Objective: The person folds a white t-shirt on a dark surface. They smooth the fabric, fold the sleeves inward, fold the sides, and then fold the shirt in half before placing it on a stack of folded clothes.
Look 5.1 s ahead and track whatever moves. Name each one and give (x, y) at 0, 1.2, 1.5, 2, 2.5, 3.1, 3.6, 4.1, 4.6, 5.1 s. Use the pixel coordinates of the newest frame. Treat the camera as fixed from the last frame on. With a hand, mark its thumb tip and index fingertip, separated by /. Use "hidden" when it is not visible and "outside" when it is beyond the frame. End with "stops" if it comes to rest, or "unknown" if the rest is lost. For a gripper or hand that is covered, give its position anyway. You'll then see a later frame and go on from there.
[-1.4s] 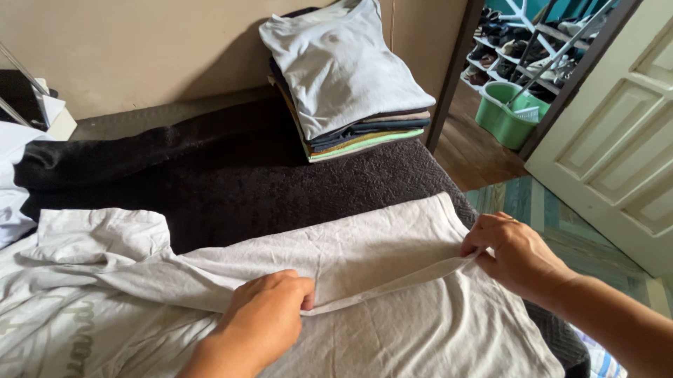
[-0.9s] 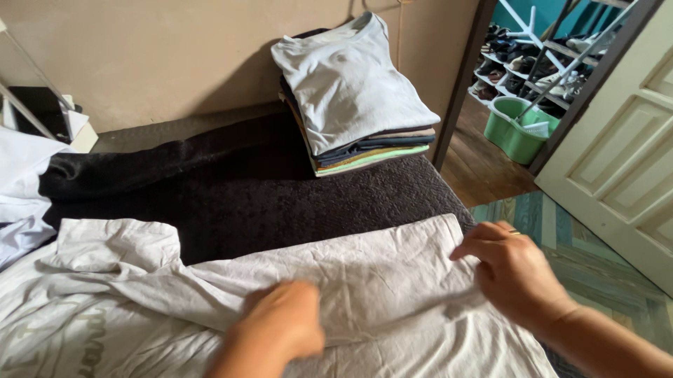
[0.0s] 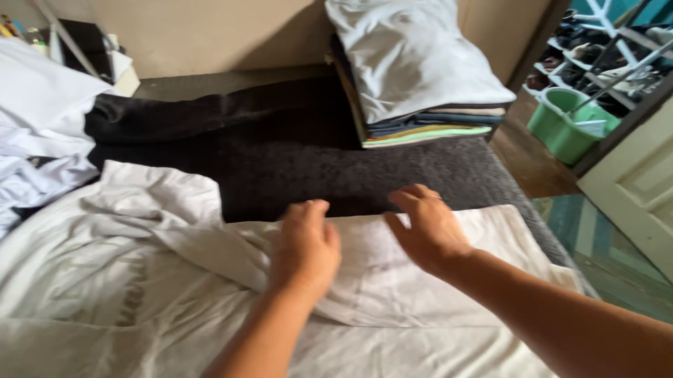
white t-shirt with lettering: (242, 305) (178, 316) (192, 312) (221, 346) (227, 334) (224, 333) (230, 316) (232, 322) (223, 328) (228, 316)
left hand: (332, 221)/(319, 201) outside/(74, 221) (22, 223)/(52, 228) (43, 225)/(54, 223) (44, 232)/(47, 230) (24, 238)/(11, 232) (134, 250)/(142, 239) (157, 221)/(165, 221) (222, 253)/(221, 242) (226, 249)/(229, 240)
right hand: (389, 217)/(395, 199) (31, 249)/(41, 236) outside (105, 279)/(117, 251) (154, 239)/(154, 227) (112, 239)/(124, 234) (201, 229)/(203, 224) (265, 211)/(268, 213) (172, 312)/(187, 295) (155, 328)/(156, 324)

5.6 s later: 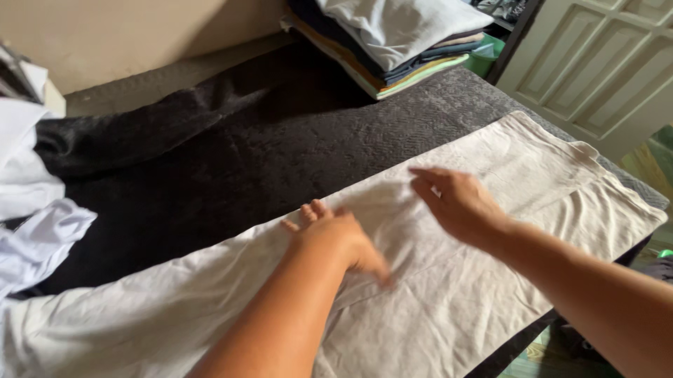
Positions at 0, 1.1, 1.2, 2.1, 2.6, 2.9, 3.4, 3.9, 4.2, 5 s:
white t-shirt with lettering: (368, 299) (367, 317) (359, 334) (373, 304) (365, 303) (364, 306) (347, 311) (352, 327) (357, 306) (355, 303)
left hand: (371, 266)/(339, 206) (399, 208)/(341, 200) (385, 213)/(330, 207) (67, 309)/(41, 334) (37, 297)/(16, 324) (39, 302)/(17, 322) (87, 319)/(55, 315) (166, 310)/(184, 301) (110, 300)/(165, 305) (125, 308)/(121, 323)
right hand: (416, 192)/(410, 173) (511, 159)/(517, 121) (482, 178)/(482, 134) (281, 277)/(255, 258) (289, 261)/(271, 227) (227, 275)/(213, 263) (194, 280)/(169, 257) (259, 375)/outside (241, 222)/(242, 236) (230, 263)/(243, 260)

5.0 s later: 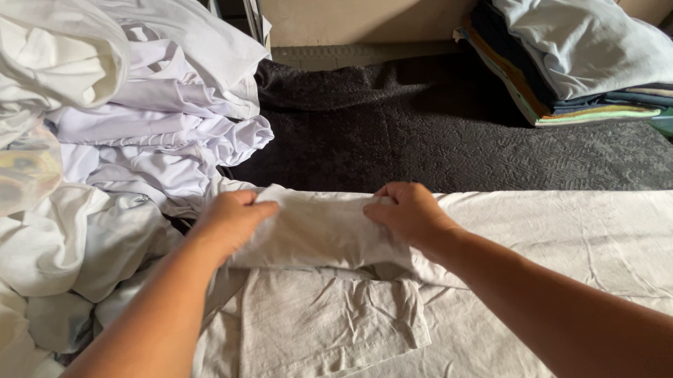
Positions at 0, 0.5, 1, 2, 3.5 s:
white t-shirt with lettering: (463, 299) (458, 296) (461, 296) (469, 298) (511, 291)
left hand: (273, 212)/(262, 223) (257, 235)/(245, 249) (229, 182)/(240, 175) (374, 223)/(363, 191) outside
right hand: (364, 213)/(371, 217) (365, 238)/(370, 232) (358, 195)/(357, 189) (400, 234)/(414, 187) outside

